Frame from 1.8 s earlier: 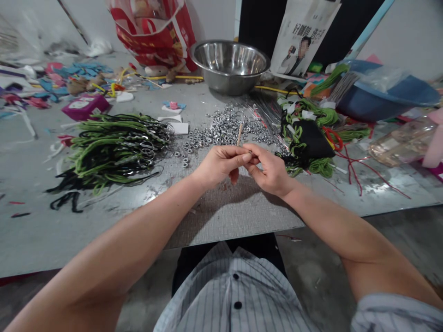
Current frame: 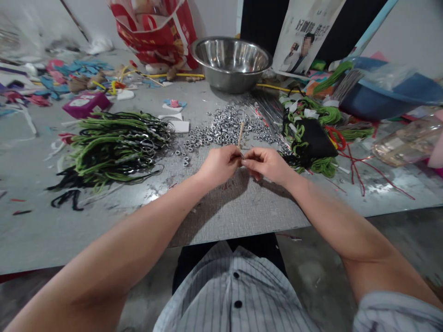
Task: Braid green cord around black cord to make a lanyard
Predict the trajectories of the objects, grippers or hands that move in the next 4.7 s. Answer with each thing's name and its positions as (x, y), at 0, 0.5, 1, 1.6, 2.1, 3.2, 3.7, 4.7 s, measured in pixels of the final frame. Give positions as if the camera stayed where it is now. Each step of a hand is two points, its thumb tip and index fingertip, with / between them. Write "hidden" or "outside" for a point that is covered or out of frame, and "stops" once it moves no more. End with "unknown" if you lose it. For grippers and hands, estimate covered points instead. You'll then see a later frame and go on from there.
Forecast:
left hand: (237, 160)/(239, 164) (236, 159)/(240, 160) (248, 162)/(245, 165) (251, 155)/(243, 162) (250, 153)/(241, 161) (253, 155)/(243, 164) (248, 154)/(246, 161) (238, 164)/(242, 163)
right hand: (239, 164)/(245, 164) (242, 158)/(244, 159) (246, 157)/(242, 156) (242, 156)/(247, 161) (245, 154)/(248, 161) (250, 152)/(252, 165) (248, 149)/(251, 161) (246, 160)/(243, 159)

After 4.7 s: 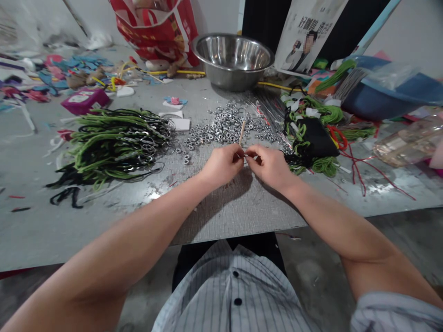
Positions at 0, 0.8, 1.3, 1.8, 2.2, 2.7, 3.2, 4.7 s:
left hand: (239, 162)/(243, 162) (248, 158)/(248, 161) (251, 159)/(247, 161) (253, 158)/(248, 161) (253, 149)/(245, 160) (256, 152)/(246, 165) (256, 156)/(245, 165) (252, 146)/(239, 165)
right hand: (247, 159)/(245, 158) (248, 152)/(251, 153) (251, 155)/(257, 165) (249, 152)/(249, 155) (251, 155)/(252, 159) (254, 152)/(252, 161) (252, 156)/(252, 161) (252, 151)/(249, 159)

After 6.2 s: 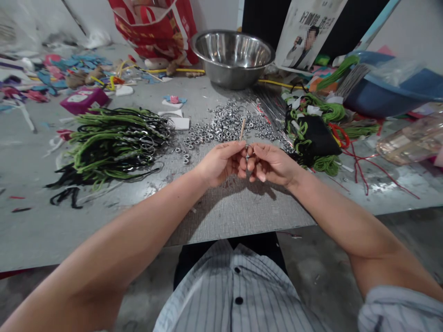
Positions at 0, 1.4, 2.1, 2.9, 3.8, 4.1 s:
left hand: (245, 142)/(246, 155) (254, 151)/(248, 163) (246, 143)/(248, 158) (252, 150)/(246, 164) (246, 148)/(245, 159) (249, 148)/(248, 162)
right hand: (251, 145)/(250, 157) (250, 148)/(254, 163) (252, 144)/(251, 157) (250, 154)/(250, 162) (247, 150)/(248, 158) (246, 153)/(249, 159)

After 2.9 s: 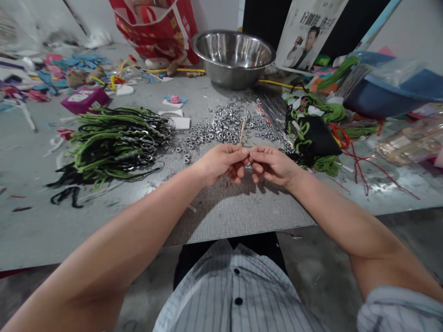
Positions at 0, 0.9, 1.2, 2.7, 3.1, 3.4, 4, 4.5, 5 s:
metal key ring with clasp: (248, 156) (248, 157) (247, 157) (243, 156) (243, 158) (238, 160) stops
black cord: hidden hidden hidden hidden hidden (291, 147) (282, 148) (253, 156) (233, 130)
left hand: (253, 150)/(246, 164) (247, 148)/(246, 159) (250, 148)/(248, 162) (238, 156)/(242, 153) (235, 162)/(242, 159) (232, 163)/(237, 161) (229, 155)/(233, 151) (248, 156)/(246, 150) (198, 120)/(201, 124)
right hand: (250, 154)/(251, 162) (247, 150)/(249, 158) (247, 153)/(249, 159) (241, 154)/(246, 158) (245, 159)/(249, 168) (255, 151)/(252, 154) (281, 146)/(279, 148) (249, 154)/(245, 156) (256, 147)/(252, 149)

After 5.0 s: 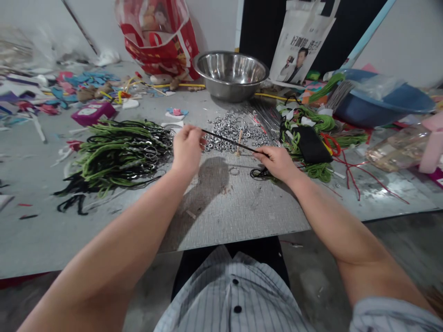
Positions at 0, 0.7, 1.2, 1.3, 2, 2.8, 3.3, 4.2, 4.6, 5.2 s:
black cord: (230, 141) (178, 154) (192, 161) stops
green cord: (276, 175) (276, 175) (276, 176) (277, 176) (249, 164) (237, 137) (218, 146) (249, 144) (272, 145) (275, 169)
left hand: (198, 131)/(201, 135) (142, 118)/(137, 118) unknown
right hand: (253, 155)/(249, 157) (274, 147)/(271, 149) (267, 172)/(274, 173) (270, 173)/(276, 175) (248, 164)/(247, 166) (280, 146)/(278, 147) (294, 140)/(293, 138) (268, 141)/(268, 155) (292, 126)/(285, 147) (282, 132)/(279, 147)

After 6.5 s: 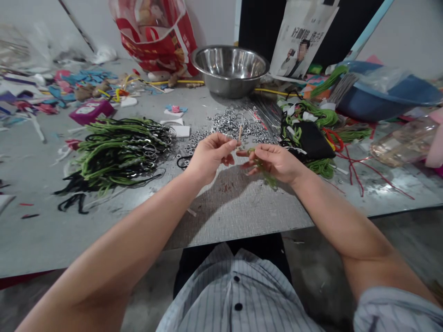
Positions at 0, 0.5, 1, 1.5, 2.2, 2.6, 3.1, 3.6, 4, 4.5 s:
metal key ring with clasp: (239, 146) (245, 156) (244, 158) (246, 157) (226, 135) (223, 133) (220, 129) (244, 149) (244, 151) (223, 126)
green cord: (262, 168) (257, 174) (258, 176) (254, 174) (241, 154) (239, 155) (238, 154) (246, 178) (247, 178) (232, 147)
left hand: (238, 143)/(229, 148) (250, 155)/(242, 156) (249, 158)/(241, 163) (249, 160)/(239, 168) (225, 133)/(220, 140) (221, 129)/(221, 135) (216, 127)/(217, 131) (245, 153)/(241, 157) (243, 157)/(241, 164) (222, 122)/(218, 133)
right hand: (253, 150)/(252, 159) (246, 158)/(249, 167) (243, 159)/(252, 167) (247, 158)/(256, 167) (244, 169)/(243, 181) (243, 174)/(247, 187) (243, 177)/(248, 190) (242, 159)/(243, 161) (246, 155)/(243, 157) (241, 155)/(237, 157)

